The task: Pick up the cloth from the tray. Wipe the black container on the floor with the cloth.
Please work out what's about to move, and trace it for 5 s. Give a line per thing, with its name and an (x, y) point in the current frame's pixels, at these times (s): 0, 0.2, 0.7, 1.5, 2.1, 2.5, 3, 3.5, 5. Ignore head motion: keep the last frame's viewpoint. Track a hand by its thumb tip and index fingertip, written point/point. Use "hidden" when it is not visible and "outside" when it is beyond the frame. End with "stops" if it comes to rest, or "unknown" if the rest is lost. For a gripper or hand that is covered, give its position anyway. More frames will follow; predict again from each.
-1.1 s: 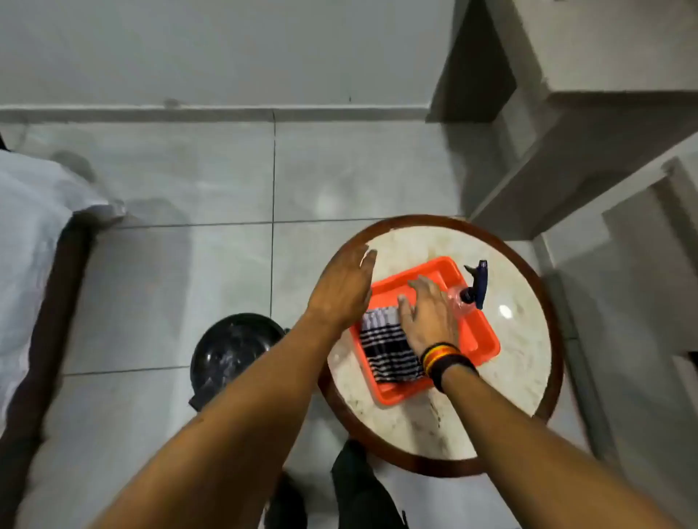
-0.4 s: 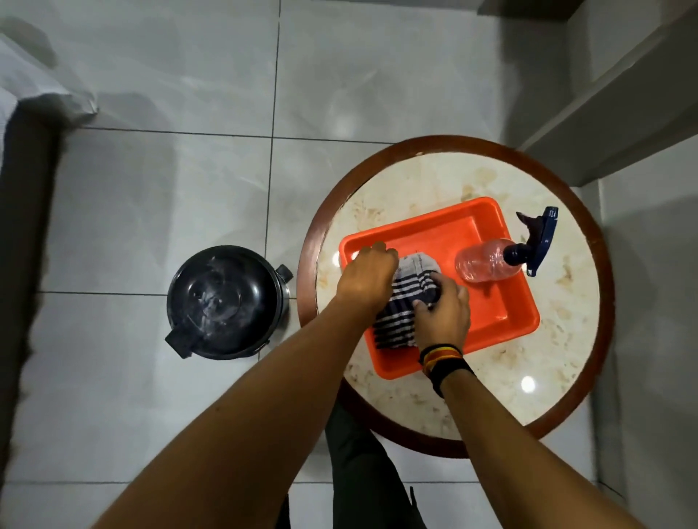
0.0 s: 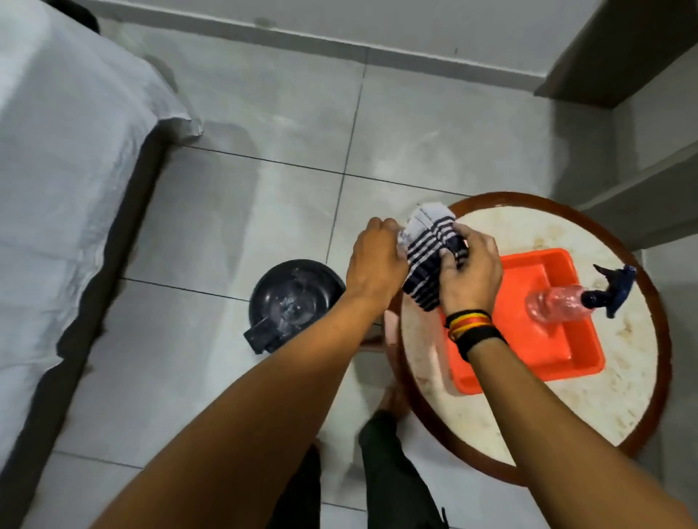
black and white striped cloth: (432, 253) (328, 281) (292, 312) (302, 290) (314, 310) (266, 291) (315, 316) (300, 320) (312, 299)
left hand: (399, 242)/(398, 230) (312, 290)/(307, 287) (293, 358)/(248, 316) (298, 355)/(259, 304) (300, 353)/(257, 303) (300, 351)/(257, 307) (302, 350)/(255, 305) (301, 344)/(256, 306) (286, 278)/(285, 254)
right hand: (447, 256)/(453, 228) (351, 275)/(347, 254) (283, 314)/(288, 287) (288, 286)/(305, 268) (307, 316)/(327, 299) (245, 303)/(247, 295) (309, 321)/(334, 308) (290, 337)/(285, 313) (303, 307)/(303, 286)

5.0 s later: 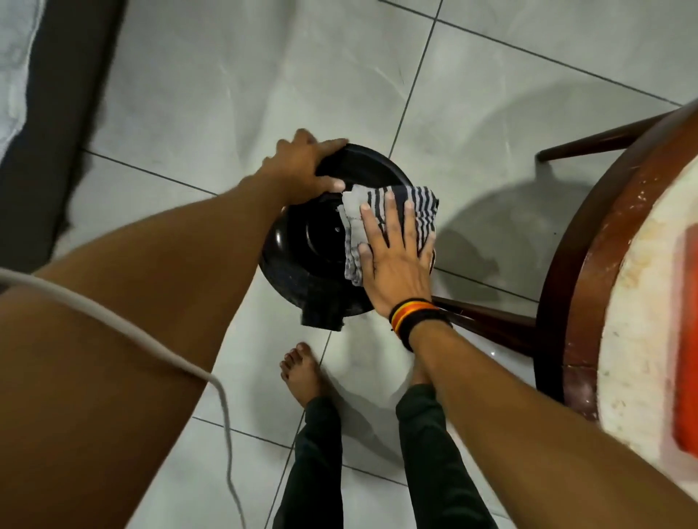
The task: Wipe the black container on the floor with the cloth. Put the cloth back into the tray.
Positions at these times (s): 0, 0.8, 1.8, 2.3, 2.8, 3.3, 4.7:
black and white striped cloth: (387, 231) (370, 205) (344, 202) (367, 278) (362, 246) (393, 182) outside
round black lidded container: (338, 232) (328, 244) (318, 230) (315, 228) (318, 224) (316, 224) (340, 269)
left hand: (342, 186)/(343, 139) (319, 311)/(292, 190) (350, 285)/(255, 208) (338, 273)/(250, 214) (322, 259)/(256, 211) (354, 270)/(249, 213) outside
right hand: (367, 243)/(371, 204) (353, 211)/(354, 173) (325, 220)/(318, 183) (347, 300)/(364, 265) (337, 265)/(346, 236) (370, 209)/(374, 182) outside

